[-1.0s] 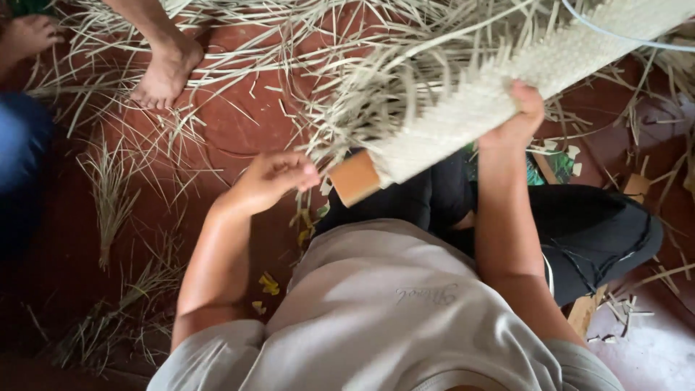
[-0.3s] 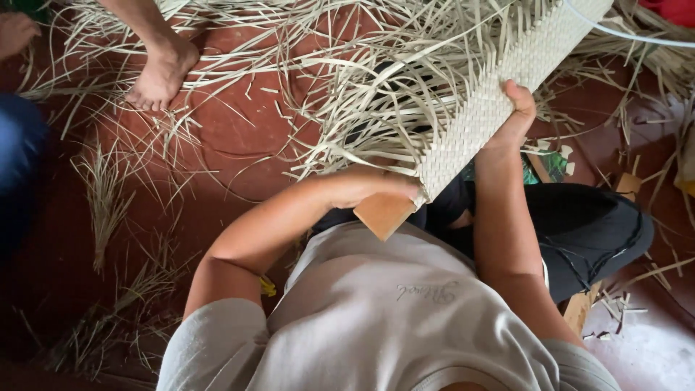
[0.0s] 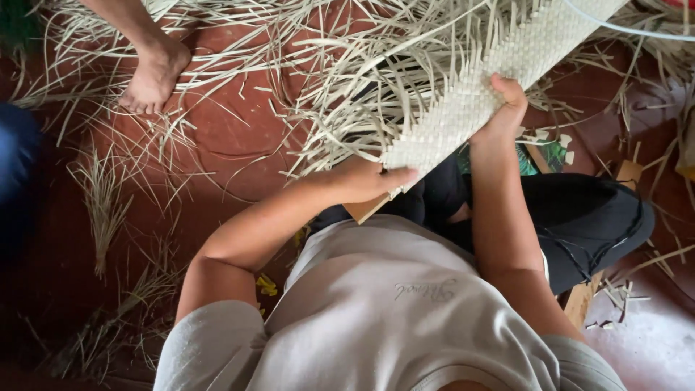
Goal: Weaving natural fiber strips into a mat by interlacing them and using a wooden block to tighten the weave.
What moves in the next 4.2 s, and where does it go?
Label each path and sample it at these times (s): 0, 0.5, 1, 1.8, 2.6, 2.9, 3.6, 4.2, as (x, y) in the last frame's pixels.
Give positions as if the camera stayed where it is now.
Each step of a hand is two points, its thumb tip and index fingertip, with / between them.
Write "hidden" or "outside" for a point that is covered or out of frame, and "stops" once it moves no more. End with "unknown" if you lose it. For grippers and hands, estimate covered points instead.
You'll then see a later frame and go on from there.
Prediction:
woven straw mat with loose strips: (483, 87) (485, 103) (472, 100) (467, 91) (478, 97) (461, 87) (456, 99) (460, 108)
flat wooden block: (367, 206) (382, 237) (383, 241) (402, 223) hidden hidden (392, 217) hidden
left hand: (416, 181)/(412, 163) (405, 229)/(422, 204) (409, 234)/(427, 216) (429, 209)/(428, 195) (437, 225)/(427, 232) (426, 208)/(420, 203) (415, 187)/(401, 199) (421, 234)/(421, 226)
right hand: (496, 83)/(485, 68) (496, 113)/(484, 63) (461, 141)/(447, 99) (443, 107)/(477, 74) (452, 140)/(456, 98) (427, 123)/(453, 102) (425, 178)/(412, 137) (415, 185)/(415, 153)

